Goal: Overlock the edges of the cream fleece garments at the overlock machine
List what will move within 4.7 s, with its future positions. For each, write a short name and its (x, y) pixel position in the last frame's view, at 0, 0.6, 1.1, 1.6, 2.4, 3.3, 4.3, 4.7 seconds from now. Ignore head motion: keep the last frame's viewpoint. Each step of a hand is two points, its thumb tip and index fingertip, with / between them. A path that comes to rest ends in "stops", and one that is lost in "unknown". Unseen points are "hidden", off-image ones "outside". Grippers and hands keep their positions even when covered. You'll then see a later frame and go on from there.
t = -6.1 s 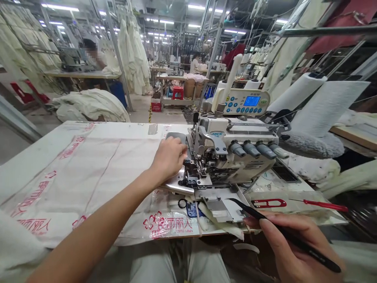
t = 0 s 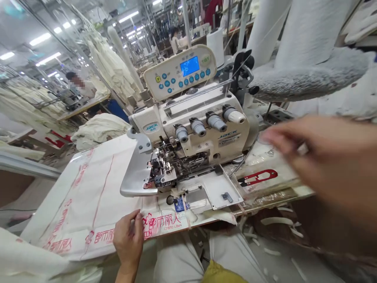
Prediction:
black curved tweezers: hidden hidden hidden hidden (203, 192) (212, 242) (229, 234) (220, 222)
thin white sewing thread: hidden hidden hidden hidden hidden (180, 232) (196, 227) (185, 217)
left hand: (139, 216)/(139, 212) (139, 219)/(139, 216) (138, 219)/(138, 217) (138, 219)/(139, 217) (136, 223)/(138, 219) (164, 223)/(170, 233) (195, 229)/(196, 231) (182, 214)/(185, 224)

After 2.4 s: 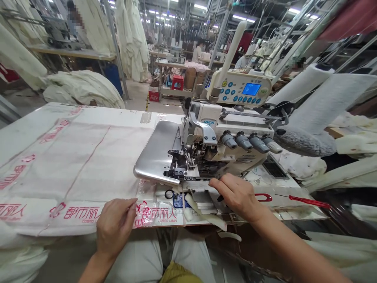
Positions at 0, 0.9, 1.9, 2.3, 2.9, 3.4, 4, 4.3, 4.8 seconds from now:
black curved tweezers: (221, 197) (247, 243) (263, 239) (255, 227) (244, 213) (241, 205) (227, 176) stops
thin white sewing thread: hidden (220, 228) (229, 227) (215, 216) (204, 200) (208, 193) hidden hidden hidden
left hand: (133, 207)/(136, 204) (218, 217)/(210, 227) (234, 229)/(222, 230) (216, 212)/(210, 222) (205, 199)/(200, 203) (204, 204)/(197, 195) (171, 203)/(167, 197) (172, 204)/(168, 198) (171, 204)/(169, 200)
right hand: (216, 183)/(211, 185) (225, 231)/(221, 241) (232, 218)/(233, 233) unknown

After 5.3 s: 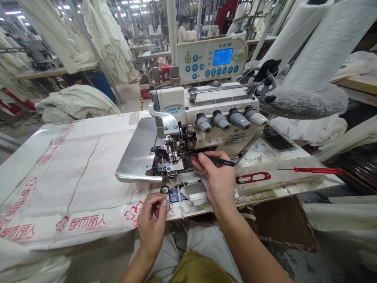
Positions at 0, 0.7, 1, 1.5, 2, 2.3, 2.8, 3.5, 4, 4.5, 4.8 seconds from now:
black curved tweezers: (213, 159) (213, 160) (215, 161) (212, 159) (222, 164) (252, 162) (226, 161) (233, 202) (218, 201) (231, 195) (223, 195)
thin white sewing thread: hidden hidden hidden hidden hidden hidden hidden (209, 200) (193, 199) (184, 187) (182, 185)
left hand: (164, 201)/(163, 200) (165, 202)/(165, 201) (165, 203)/(166, 203) (165, 203)/(167, 203) (165, 204)/(167, 204) (164, 204)/(165, 203) (185, 211)/(190, 209) (208, 207)/(208, 204) (193, 201)/(192, 211) (180, 189)/(180, 192) (179, 188)/(180, 191)
right hand: (201, 154)/(207, 156) (201, 154)/(207, 156) (202, 156)/(207, 157) (198, 154)/(205, 157) (206, 157)/(211, 159) (235, 158)/(242, 157) (232, 162)/(230, 164) (214, 195)/(215, 208) (197, 187)/(207, 206) (223, 191)/(220, 186) (207, 192)/(214, 187)

